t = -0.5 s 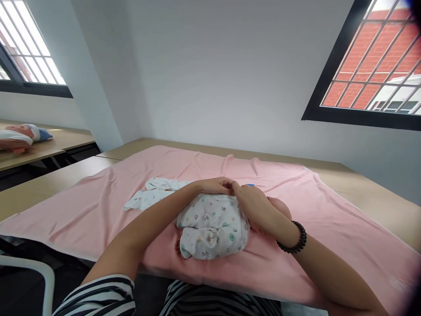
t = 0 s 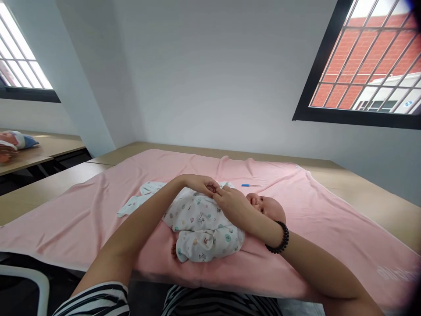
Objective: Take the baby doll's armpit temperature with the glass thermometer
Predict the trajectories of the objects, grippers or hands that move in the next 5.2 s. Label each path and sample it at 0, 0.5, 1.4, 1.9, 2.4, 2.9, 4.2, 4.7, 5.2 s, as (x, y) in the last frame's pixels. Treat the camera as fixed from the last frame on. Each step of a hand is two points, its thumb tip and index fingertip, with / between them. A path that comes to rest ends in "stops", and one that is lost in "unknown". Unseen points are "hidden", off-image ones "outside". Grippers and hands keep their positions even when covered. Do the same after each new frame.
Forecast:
left hand: (218, 200)/(217, 200) (216, 200)/(215, 199) (195, 202)/(196, 198) (195, 202)/(198, 200) (194, 198)/(196, 196) (192, 203)/(194, 198) (182, 208)/(195, 207) (181, 202)/(195, 198) (201, 180)/(201, 179)
right hand: (221, 206)/(217, 202) (248, 205)/(243, 214) (205, 207)/(199, 204) (202, 204)/(200, 203) (204, 200)/(200, 200) (227, 198)/(224, 200) (244, 220)/(230, 210) (245, 217)/(230, 207) (247, 190)/(235, 189)

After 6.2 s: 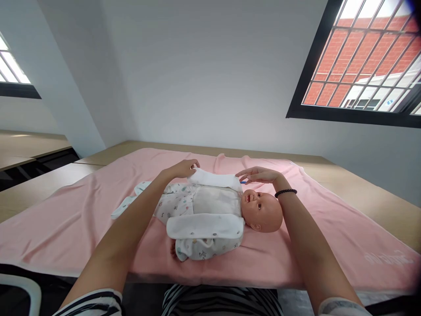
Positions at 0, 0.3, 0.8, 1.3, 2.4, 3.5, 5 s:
glass thermometer with blue section: (247, 183) (247, 183) (246, 181) (234, 184) (238, 191) hidden hidden
left hand: (195, 172)/(198, 169) (201, 178)/(201, 173) (217, 182)/(215, 186) (218, 180)/(216, 183) unknown
right hand: (247, 180)/(236, 177) (246, 180)/(240, 176) (253, 180)/(253, 179) (249, 179)/(249, 178) (243, 193)/(238, 191) (229, 187)/(229, 182) (236, 213)/(237, 215)

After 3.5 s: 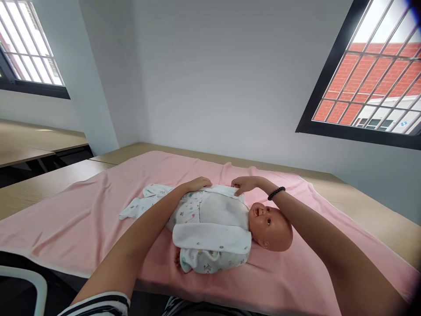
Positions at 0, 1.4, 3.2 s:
left hand: (211, 186)/(205, 188) (204, 229)/(198, 222) (218, 191)/(209, 191)
right hand: (237, 197)/(236, 191) (244, 226)/(245, 228) unknown

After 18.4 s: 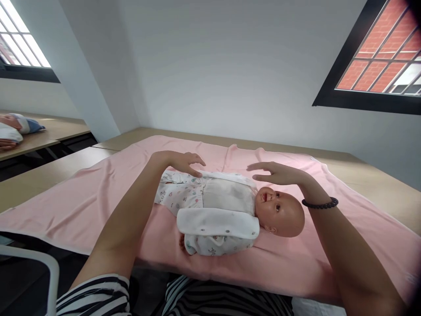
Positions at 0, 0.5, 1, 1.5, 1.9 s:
left hand: (199, 176)/(205, 166) (199, 182)/(206, 175) (201, 179)/(206, 166) (202, 177)/(204, 166) (218, 159)/(223, 151)
right hand: (254, 178)/(246, 171) (254, 187)/(243, 185) (250, 184)/(239, 183) (249, 185)/(244, 186) (268, 140)/(266, 143)

